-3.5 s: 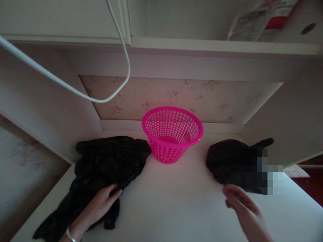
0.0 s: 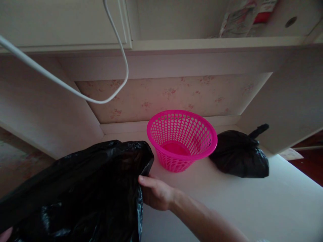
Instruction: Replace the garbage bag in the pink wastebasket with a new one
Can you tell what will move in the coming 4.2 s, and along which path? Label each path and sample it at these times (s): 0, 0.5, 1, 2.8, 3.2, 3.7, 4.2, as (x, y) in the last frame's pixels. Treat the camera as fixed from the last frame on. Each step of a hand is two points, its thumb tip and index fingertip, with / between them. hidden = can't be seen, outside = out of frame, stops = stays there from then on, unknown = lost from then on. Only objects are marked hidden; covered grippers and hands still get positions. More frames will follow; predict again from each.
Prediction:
loose black garbage bag: (86, 195) (113, 176) (140, 98) (173, 134) (180, 137) (181, 140) (183, 149)
right hand: (136, 183)/(126, 180) (109, 197)/(102, 210) (176, 40)/(135, 59) (197, 122)/(196, 124) (225, 123)/(224, 120) unknown

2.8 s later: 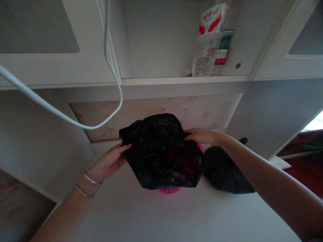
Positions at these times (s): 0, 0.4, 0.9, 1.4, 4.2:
loose black garbage bag: (163, 152) (169, 155) (171, 158) (173, 167) (171, 174)
pink plastic wastebasket: (171, 189) (171, 189) (171, 189) (171, 189) (171, 175)
left hand: (133, 147)/(133, 142) (132, 153)/(133, 147) (135, 156)/(139, 152) (137, 155)/(144, 154) (146, 158)/(148, 162)
right hand: (184, 140)/(183, 142) (208, 140)/(206, 136) unknown

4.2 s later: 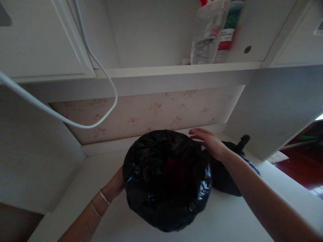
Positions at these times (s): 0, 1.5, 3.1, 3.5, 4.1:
loose black garbage bag: (168, 180) (157, 194) (157, 217) (149, 211) (150, 211)
pink plastic wastebasket: (168, 183) (157, 199) (159, 216) (151, 213) (152, 213)
left hand: (139, 164)/(142, 167) (132, 150)/(130, 148) (118, 216)/(118, 220) unknown
right hand: (191, 130)/(187, 131) (173, 145)/(171, 138) outside/(192, 241) outside outside

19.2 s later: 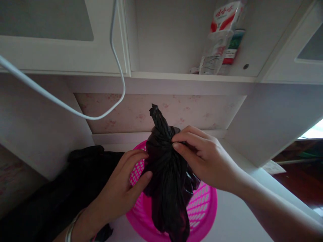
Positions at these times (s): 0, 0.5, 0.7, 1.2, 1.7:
knotted full black garbage bag: (169, 175) (164, 183) (164, 183) (165, 182) (167, 186)
left hand: (146, 172)/(149, 157) (158, 179)/(160, 169) (160, 175)/(161, 170) (144, 165)/(141, 174) (157, 173)/(162, 168)
right hand: (176, 144)/(171, 146) (165, 168)/(160, 171) (165, 164)/(161, 167) (184, 168)/(184, 168) (170, 171)/(163, 167)

